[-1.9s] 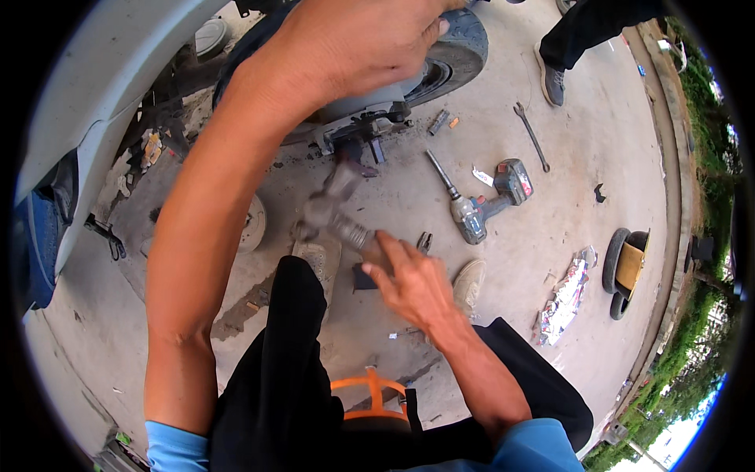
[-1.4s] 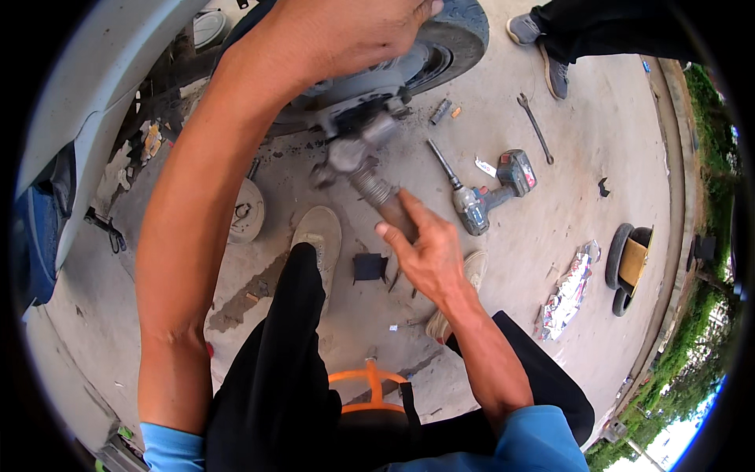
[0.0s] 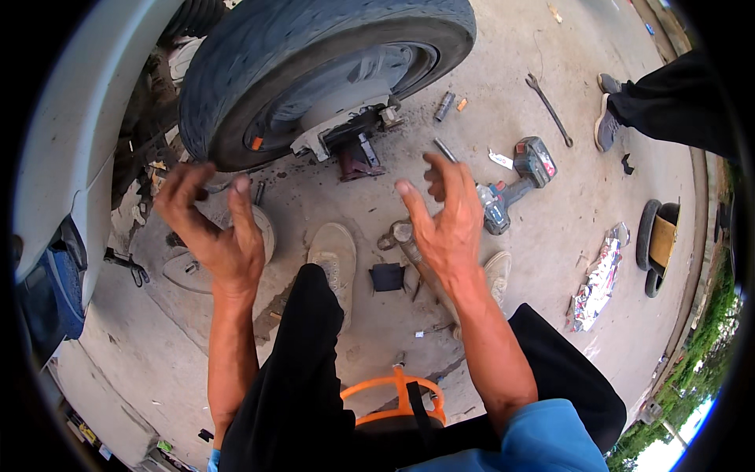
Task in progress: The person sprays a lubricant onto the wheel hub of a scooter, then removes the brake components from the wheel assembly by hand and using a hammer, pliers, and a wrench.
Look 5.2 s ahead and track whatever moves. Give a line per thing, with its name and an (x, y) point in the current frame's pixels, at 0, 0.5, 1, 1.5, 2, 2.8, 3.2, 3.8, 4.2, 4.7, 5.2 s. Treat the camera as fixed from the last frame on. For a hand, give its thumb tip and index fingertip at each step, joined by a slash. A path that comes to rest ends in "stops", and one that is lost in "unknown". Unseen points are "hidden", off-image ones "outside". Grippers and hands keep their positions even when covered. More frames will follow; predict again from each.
wooden-handled hammer: (419, 260) (419, 260) (419, 260) (419, 260) (419, 260) (419, 260) (422, 260) (424, 260) (413, 261) (442, 247) (439, 263)
round drum brake assembly: (346, 126) (350, 126) (348, 129) (335, 133) (355, 121) (356, 125) (359, 113) (355, 123) (359, 125) (352, 127) (352, 125)
left hand: (246, 171)/(216, 153) (311, 143)/(322, 177) (341, 133)/(333, 174) (307, 145)/(333, 175) (333, 130)/(347, 173) (336, 128)/(352, 172) (301, 152)/(329, 180) (347, 134)/(359, 175) (331, 135)/(349, 180) (314, 136)/(330, 174) (356, 146)/(310, 155)
right hand: (404, 190)/(430, 164) (381, 126)/(403, 116) (382, 116)/(404, 120) (339, 147)/(371, 132) (383, 112)/(397, 117) (397, 112)/(415, 122) (320, 154)/(344, 147) (421, 276)/(438, 264) (404, 283)/(429, 257) (426, 267)/(442, 249) (438, 158)/(440, 168)

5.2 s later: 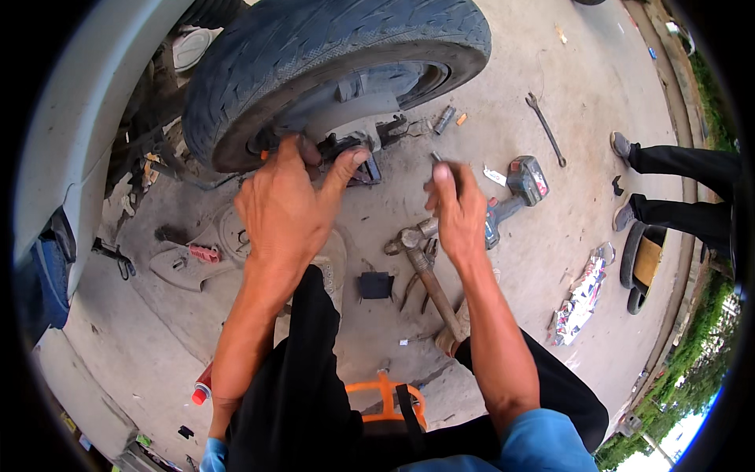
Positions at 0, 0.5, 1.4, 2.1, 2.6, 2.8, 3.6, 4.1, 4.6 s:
round drum brake assembly: (357, 136) (347, 142) (362, 135) (338, 147) (365, 136) (344, 144) (343, 146) (342, 145) (337, 146)
left hand: (359, 157)/(311, 161) (307, 163)/(299, 149) (328, 130)/(329, 146) (344, 174)/(291, 158) (373, 163)/(336, 122) (342, 175)/(301, 145) (339, 157)/(300, 142) (330, 153)/(293, 139) (331, 161)/(297, 145)
right hand: (437, 173)/(437, 182) (386, 129)/(419, 143) (412, 121)/(426, 157) (372, 138)/(407, 129) (420, 119)/(413, 136) (388, 127)/(412, 132) (382, 130)/(396, 127) (372, 135)/(394, 129) (377, 136)/(399, 131)

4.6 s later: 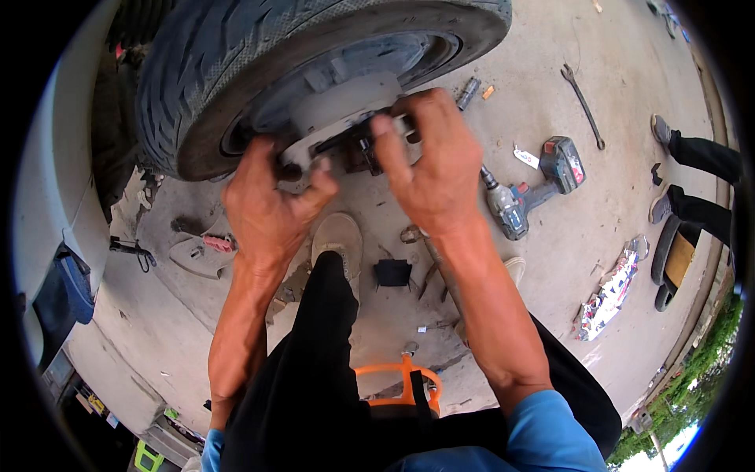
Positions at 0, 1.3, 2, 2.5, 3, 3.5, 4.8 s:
wooden-handled hammer: (442, 269) (442, 269) (442, 269) (442, 269) (449, 252) (430, 286) (435, 259)
round drum brake assembly: (340, 133) (382, 121) (353, 134) (372, 140) (369, 129) (375, 130) (387, 118)
left hand: (334, 150)/(297, 135) (375, 135)/(336, 118) (336, 160)/(304, 143) (369, 157)/(331, 126) (365, 155)/(317, 131) (346, 152)/(326, 127) (411, 152)/(366, 102)
right hand: (386, 120)/(411, 114) (426, 116)/(434, 116) (390, 130)/(416, 125) (437, 143)/(449, 135) (434, 262)/(456, 255) (406, 304)/(448, 252) (438, 232)/(457, 216)

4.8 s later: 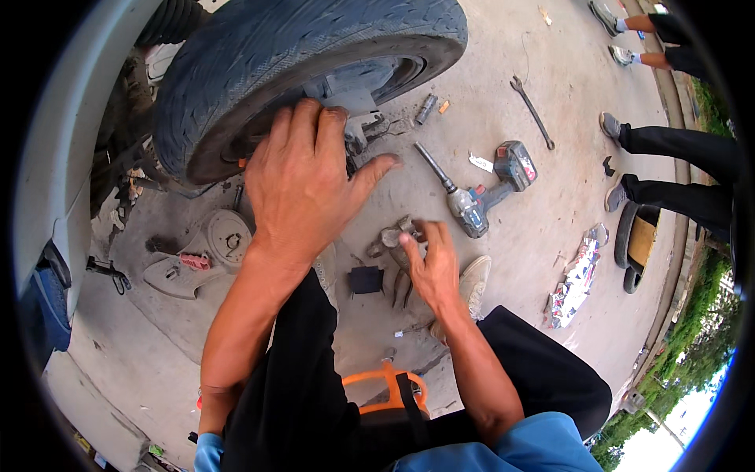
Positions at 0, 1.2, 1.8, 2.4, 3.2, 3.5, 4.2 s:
wooden-handled hammer: (405, 261) (414, 233) stops
round drum brake assembly: (357, 131) (348, 139) (347, 138) (320, 148) (336, 150) (347, 153) (362, 137)
left hand: (379, 160)/(340, 117) (302, 144)/(302, 131) (292, 131)/(292, 135) (250, 178)/(263, 167) (324, 207)/(264, 161) (337, 224)/(289, 164) (373, 165)/(349, 126)
right hand: (404, 237)/(420, 222) (383, 127)/(393, 135) (400, 128)/(388, 141) (356, 131)/(384, 125) (369, 133)/(343, 141) (374, 141)/(349, 152) (376, 135)/(347, 151)

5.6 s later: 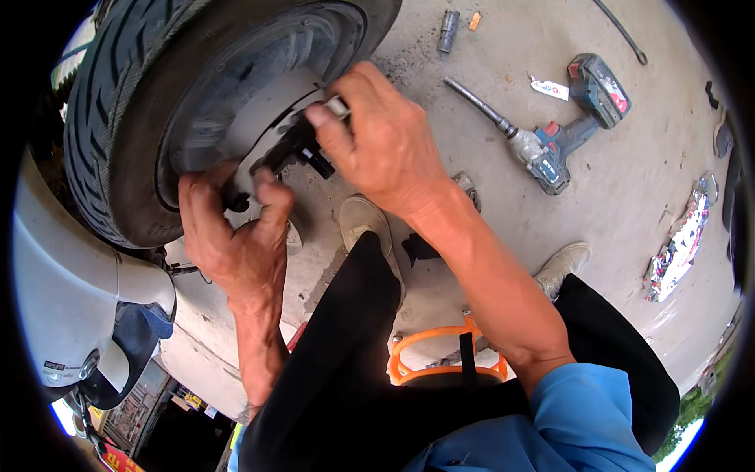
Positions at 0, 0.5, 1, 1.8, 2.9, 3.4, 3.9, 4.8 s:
round drum brake assembly: (287, 139) (302, 131) (320, 121) (282, 159) (331, 166) (379, 204) (566, 226) hidden
rusty axle spacer bracket: (300, 172) (300, 172) (300, 172) (300, 172) (300, 172) (300, 172) (368, 130) hidden
left hand: (260, 170)/(236, 165) (268, 155)/(238, 150) (302, 153)/(269, 141) (281, 189)/(251, 186) (341, 215)/(294, 193) (375, 267)/(347, 239) (377, 155)/(364, 123) unknown
right hand: (313, 113)/(340, 106) (327, 114)/(353, 104) (346, 112)/(372, 106) (302, 149)/(332, 125) (395, 125)/(400, 129) (416, 155)/(424, 153) (666, 193)/(631, 212) unknown

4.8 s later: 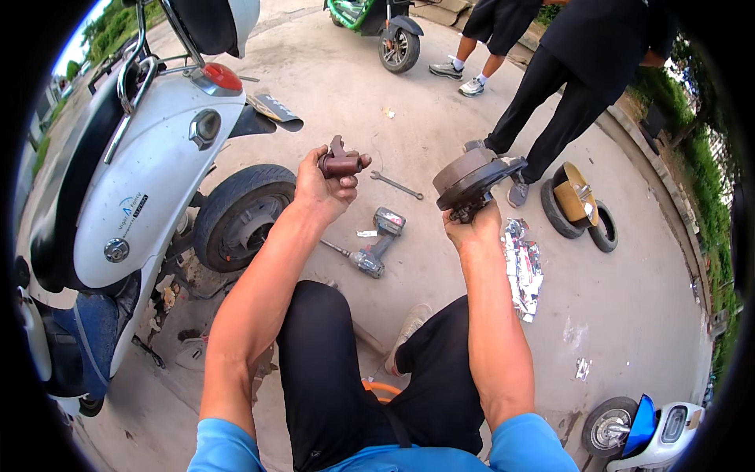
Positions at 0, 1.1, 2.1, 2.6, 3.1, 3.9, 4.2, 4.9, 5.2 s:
round drum brake assembly: (474, 181) (506, 191) (480, 153) (479, 152) (447, 155) (352, 200) (371, 200) stops
rusty axle spacer bracket: (340, 162) (332, 167) (297, 250) (286, 259) (274, 264) (274, 264) (274, 264) (274, 264) hidden
left hand: (323, 149)/(352, 152) (342, 175)/(333, 163) (302, 257)/(296, 257) (281, 271)/(276, 272) (338, 188)/(337, 191) (319, 173)/(336, 169) (342, 173)/(348, 164) (358, 193)/(348, 174) (372, 218)/(351, 189)
right hand: (483, 191)/(471, 180) (506, 193)/(500, 182) (488, 192)/(476, 189) (492, 189)/(481, 190) (482, 188)/(463, 193) (403, 202)/(392, 189) (420, 200)/(397, 201) (421, 206)/(403, 207) (418, 205)/(401, 209)

